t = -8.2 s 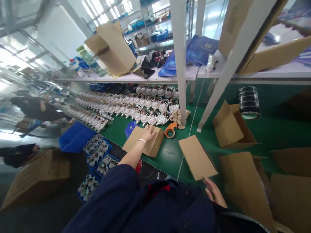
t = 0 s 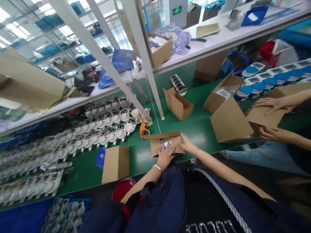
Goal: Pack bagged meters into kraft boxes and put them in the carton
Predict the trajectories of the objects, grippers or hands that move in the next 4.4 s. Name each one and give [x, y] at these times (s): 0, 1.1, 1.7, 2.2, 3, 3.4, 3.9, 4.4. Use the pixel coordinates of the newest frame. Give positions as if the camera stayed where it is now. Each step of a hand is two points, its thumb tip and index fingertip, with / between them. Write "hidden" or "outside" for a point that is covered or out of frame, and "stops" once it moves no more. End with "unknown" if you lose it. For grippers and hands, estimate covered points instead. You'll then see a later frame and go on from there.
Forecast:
left hand: [174, 157]/[176, 146] [169, 156]/[171, 148] [158, 158]/[157, 147] [161, 156]/[160, 145] [158, 155]/[160, 148] [157, 151]/[159, 144] [157, 156]/[158, 147] [150, 164]/[146, 153]
right hand: [178, 141]/[181, 130] [159, 145]/[153, 139] [166, 155]/[159, 149] [166, 156]/[159, 148] [166, 154]/[160, 148] [165, 149]/[159, 144] [165, 155]/[158, 147] [151, 144]/[149, 135]

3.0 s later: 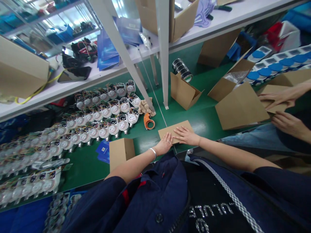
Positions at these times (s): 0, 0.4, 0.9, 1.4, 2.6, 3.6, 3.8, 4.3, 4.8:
kraft box with bagged meter: [175, 133] [175, 130] [176, 133] [176, 134] [144, 148] stops
kraft box with bagged meter: [241, 107] [241, 107] [241, 107] [241, 107] [184, 128] stops
left hand: [172, 145]/[174, 138] [171, 141]/[172, 134] [171, 146]/[172, 137] [165, 155]/[160, 144] [180, 136]/[172, 129] [202, 136]/[200, 127] [202, 137]/[200, 128] [201, 137]/[200, 128] [191, 144]/[191, 135]
right hand: [181, 143]/[174, 138] [179, 139]/[172, 133] [179, 145]/[172, 137] [167, 134]/[163, 125] [217, 118]/[212, 116] [198, 113]/[187, 114] [197, 122]/[188, 121] [196, 129]/[186, 120] [197, 137]/[189, 129]

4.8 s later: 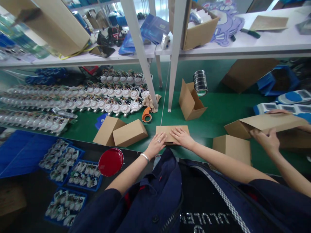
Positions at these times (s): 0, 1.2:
kraft box with bagged meter: [173, 135] [190, 133]
left hand: [164, 146]/[168, 138] [170, 144]/[175, 129]
right hand: [174, 144]/[170, 133] [208, 140]/[208, 133]

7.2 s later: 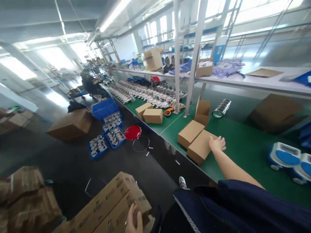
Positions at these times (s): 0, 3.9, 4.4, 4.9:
kraft box with bagged meter: [190, 133] [190, 133] [190, 133] [174, 128]
left hand: [142, 200]/[139, 194] outside outside [143, 174]/[146, 173]

